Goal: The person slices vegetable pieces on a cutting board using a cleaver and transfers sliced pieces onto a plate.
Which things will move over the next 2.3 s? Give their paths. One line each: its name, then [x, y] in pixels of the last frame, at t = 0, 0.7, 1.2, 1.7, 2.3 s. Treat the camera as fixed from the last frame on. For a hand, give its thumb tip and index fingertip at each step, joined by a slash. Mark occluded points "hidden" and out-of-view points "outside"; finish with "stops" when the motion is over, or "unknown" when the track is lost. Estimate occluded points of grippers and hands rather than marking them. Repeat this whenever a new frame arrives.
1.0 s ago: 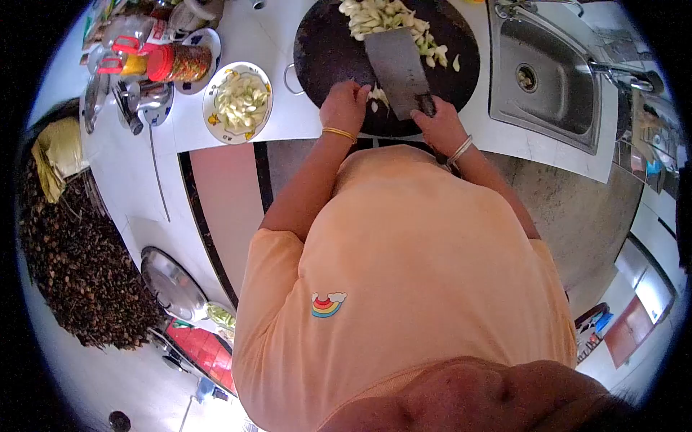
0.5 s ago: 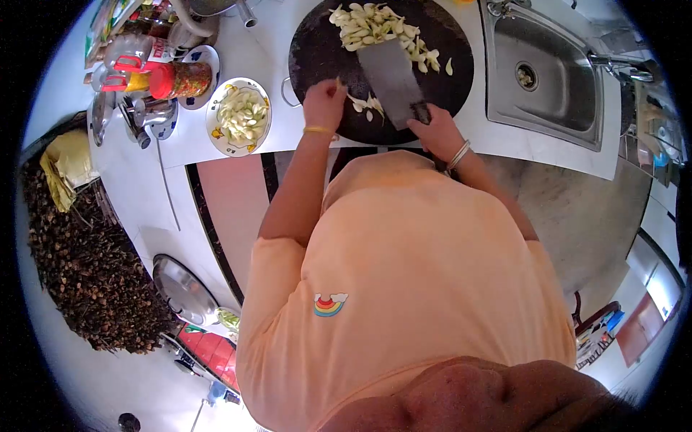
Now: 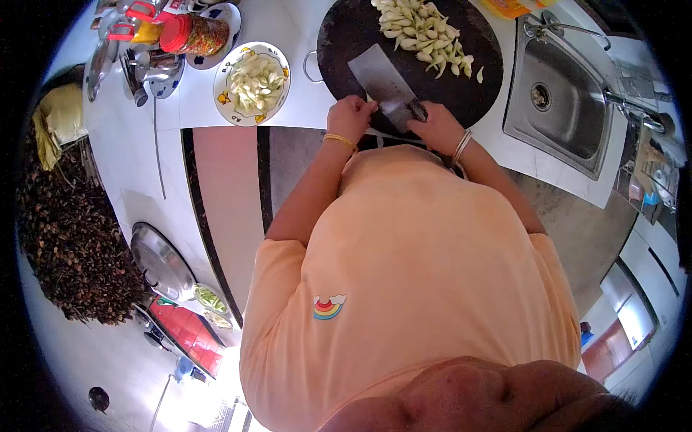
steel cleaver with dark handle: [387, 85] [383, 87] [388, 83] [395, 86] [429, 136]
small bunch of pale vegetable slices: [372, 103] [368, 102] [370, 95] [382, 94] [399, 94]
left hand: [375, 104]/[364, 112] [371, 102]/[366, 110] [368, 102]/[359, 108] [361, 60]/[388, 67] [404, 104]/[394, 70]
right hand: [409, 123]/[415, 121] [407, 123]/[415, 124] [404, 119]/[413, 121] [413, 125]/[422, 130] [418, 164]/[422, 173]

